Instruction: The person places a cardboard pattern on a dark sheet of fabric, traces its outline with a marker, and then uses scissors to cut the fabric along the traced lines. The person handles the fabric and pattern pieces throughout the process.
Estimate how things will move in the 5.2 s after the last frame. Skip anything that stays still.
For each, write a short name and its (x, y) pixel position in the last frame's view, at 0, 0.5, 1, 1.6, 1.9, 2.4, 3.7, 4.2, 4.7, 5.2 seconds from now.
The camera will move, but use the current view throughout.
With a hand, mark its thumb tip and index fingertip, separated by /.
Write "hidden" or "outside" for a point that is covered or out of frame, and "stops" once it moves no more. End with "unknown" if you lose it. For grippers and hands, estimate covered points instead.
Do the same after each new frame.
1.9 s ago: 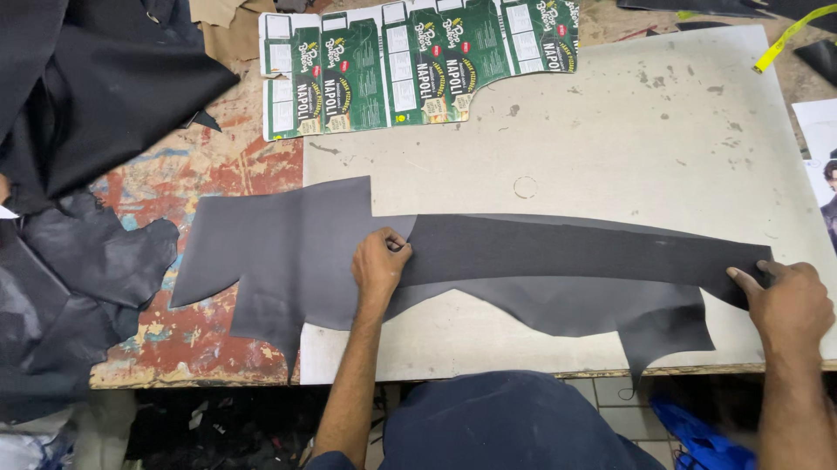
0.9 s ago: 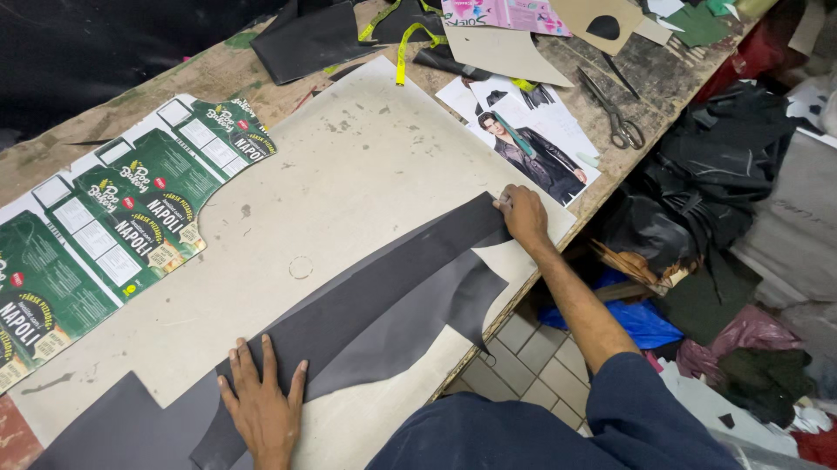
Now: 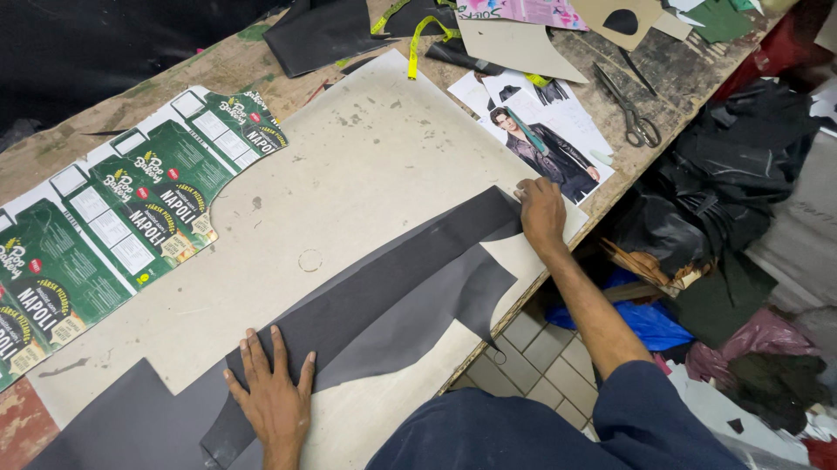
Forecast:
long black curved pattern strip: (366, 292) (368, 291) (367, 293) (369, 290) (368, 292) (371, 288) (400, 280) (414, 262) (403, 229) (394, 244)
left hand: (312, 356)/(272, 330) (313, 356)/(272, 330) (312, 356)/(272, 331) (314, 356)/(275, 331) (314, 358)/(274, 333) (315, 358)/(275, 332) (524, 219)/(509, 199) (527, 214)/(509, 193) (517, 211)/(502, 190) (511, 236)/(495, 225)
right hand: (513, 194)/(519, 190) (498, 196)/(509, 200) (502, 200)/(500, 193) (503, 210)/(497, 199) (502, 212)/(497, 201) (506, 214)/(497, 189) (607, 148)/(606, 136) (588, 151)/(582, 140) (566, 166)/(564, 152) (559, 190)/(554, 175)

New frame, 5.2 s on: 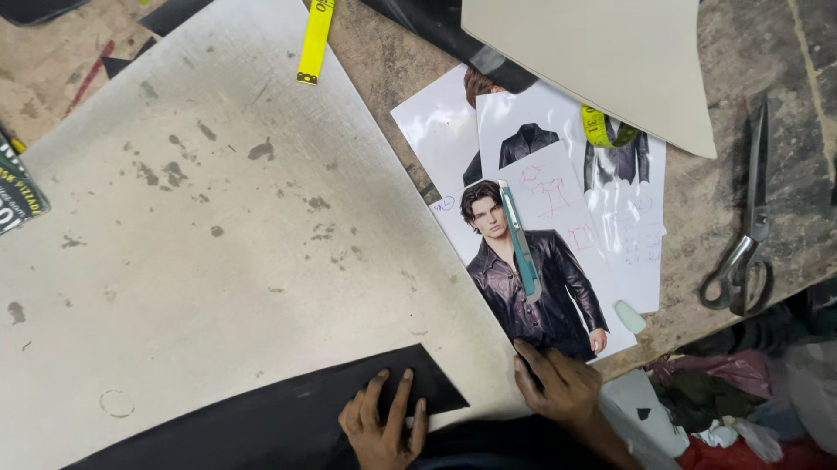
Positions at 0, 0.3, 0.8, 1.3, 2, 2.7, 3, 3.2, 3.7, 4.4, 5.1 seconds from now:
long black curved pattern strip: (222, 437) (229, 432) (216, 430) outside outside outside outside outside outside outside outside
pale tailor's chalk: (629, 316) (629, 316) (629, 316) (629, 316) (615, 305) (499, 394) (434, 395) (429, 394) (417, 339) (416, 330) (416, 330)
left hand: (421, 401)/(406, 377) (418, 403)/(403, 384) (420, 398)/(404, 375) (420, 409)/(405, 382) (417, 436)/(405, 405) (403, 427)/(398, 396) (401, 422)/(396, 392) (400, 421)/(395, 392) (400, 422)/(398, 394) (417, 448)/(395, 430) (412, 451)/(395, 432)
right hand: (521, 356)/(521, 340) (515, 358)/(515, 342) (520, 356)/(520, 340) (522, 366)/(525, 353) (607, 331)/(619, 305) (492, 413)/(503, 392) (433, 417)/(443, 391) (425, 417)/(432, 396) (411, 356)/(417, 338) (477, 308)/(476, 279) (487, 267)/(502, 247)

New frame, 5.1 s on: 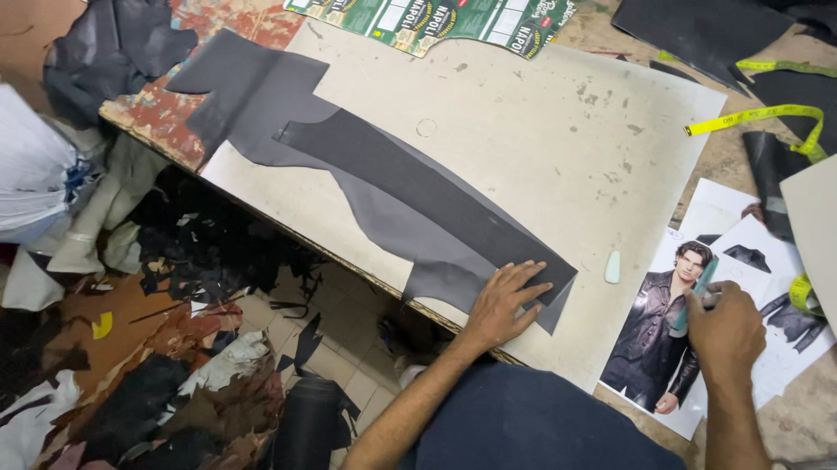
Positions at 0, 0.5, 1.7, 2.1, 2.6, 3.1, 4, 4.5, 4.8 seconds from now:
long black curved pattern strip: (421, 185) (417, 183) (433, 202) (428, 197) (421, 182) (420, 186) (425, 190) (418, 196) (416, 200)
large metal scissors: outside outside outside (601, 437) (500, 399) (514, 344) (529, 345) (531, 341) (567, 373)
left hand: (540, 308)/(549, 287) (540, 305)/(548, 282) (528, 321)/(543, 311) (519, 312)/(533, 309) (530, 310)/(540, 299) (525, 305)/(542, 283) (524, 301)/(529, 293) (522, 303)/(529, 295) (517, 304)/(526, 298)
right hand: (687, 294)/(711, 295) (686, 314)/(710, 298) outside outside (496, 445)/(465, 457) (478, 370)/(471, 379) (499, 372)/(490, 388) (514, 371)/(502, 388) (584, 417)/(577, 443)

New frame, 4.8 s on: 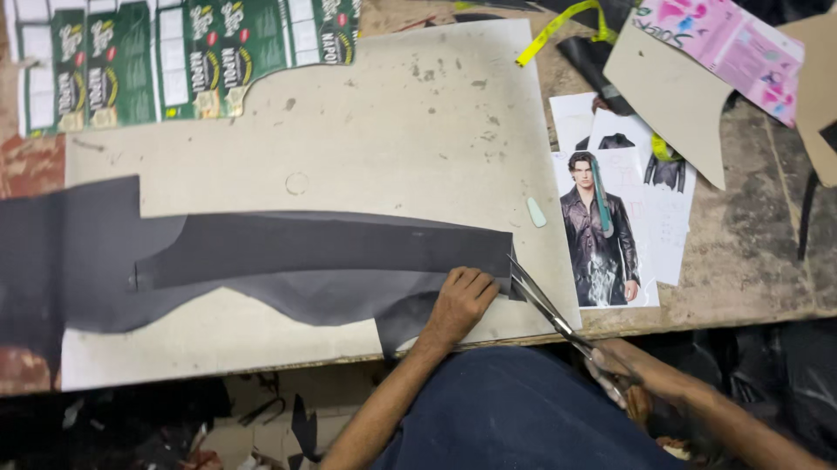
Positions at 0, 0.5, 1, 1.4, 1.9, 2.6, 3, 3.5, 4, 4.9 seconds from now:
dark grey leather sheet: (102, 255) (95, 256) (105, 253) (87, 260) (82, 249) (76, 252) (68, 254) (62, 257) (45, 267) (28, 269)
large metal scissors: (562, 326) (554, 283) (552, 293) (521, 284) (491, 277) (445, 270) (415, 267) (374, 265) (335, 269) (247, 274)
left hand: (489, 293)/(494, 284) (502, 298)/(501, 290) (505, 300)/(504, 296) (497, 298)/(489, 291) (443, 297)/(437, 288) (438, 295)/(433, 289) (438, 297)/(434, 289) (437, 302)/(434, 293) (421, 291)/(420, 284) (420, 302)/(418, 297)
right hand: (597, 355)/(599, 376) (605, 298)/(610, 296) (594, 303)/(606, 305) (558, 294)/(572, 292) (532, 285)/(550, 285) (476, 270)/(499, 275) (440, 265)/(467, 270) (399, 266)/(428, 267) (353, 272)/(383, 263) (264, 275)/(303, 270)

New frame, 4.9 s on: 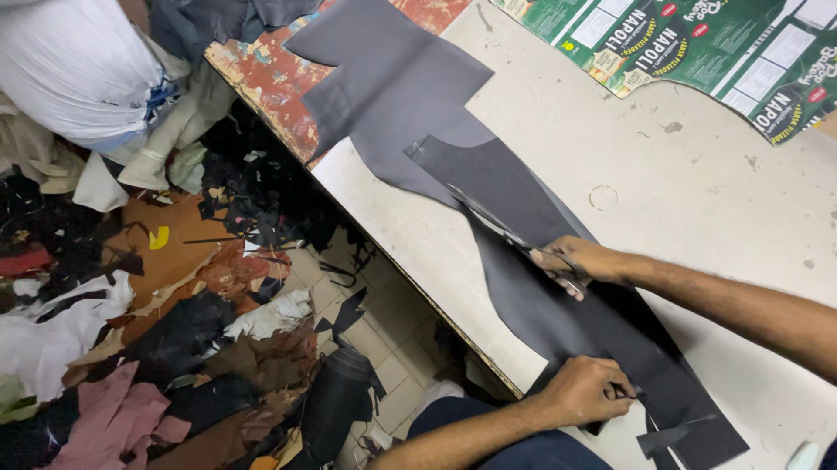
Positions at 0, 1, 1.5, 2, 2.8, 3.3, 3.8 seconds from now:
dark grey leather sheet: (403, 111) (411, 129) (409, 138) (394, 124) (312, 98) (309, 90) (313, 88)
large metal scissors: (515, 240) (476, 222) (497, 252) (502, 346) (355, 254) (365, 245) (373, 241)
left hand: (629, 403)/(627, 394) (665, 435)/(660, 425) (573, 352)/(575, 343) (175, 124)/(142, 110) (428, 121)/(431, 98) (425, 112)/(429, 93) (430, 111)/(435, 94)
right hand: (530, 254)/(557, 277) (489, 235)/(518, 256) (519, 283)/(554, 297) (516, 382)/(545, 401) (320, 279)/(325, 293) (336, 261)/(336, 275) (338, 261)/(335, 277)

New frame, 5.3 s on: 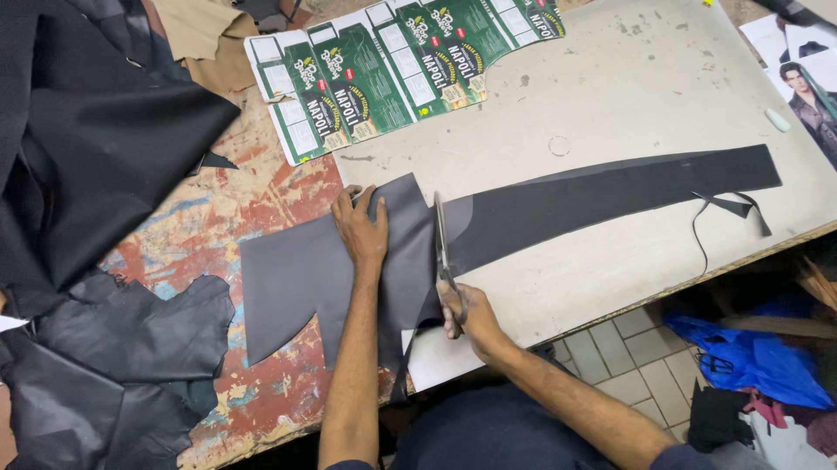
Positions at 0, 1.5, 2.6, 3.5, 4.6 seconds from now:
long black curved pattern strip: (608, 195) (627, 204) (647, 197) (644, 195) (630, 192)
dark grey leather sheet: (347, 274) (472, 184) stops
large metal scissors: (443, 268) outside outside outside hidden
teal utility knife: (821, 94) (821, 94) (821, 94) (821, 94) (801, 71)
left hand: (383, 201)/(372, 187) (782, 202)/(763, 161) (748, 193)/(760, 178) (755, 199)/(770, 183) (648, 212)/(628, 186)
right hand: (444, 286)/(446, 311) outside outside (813, 189)/(820, 195) (809, 85)/(811, 81)

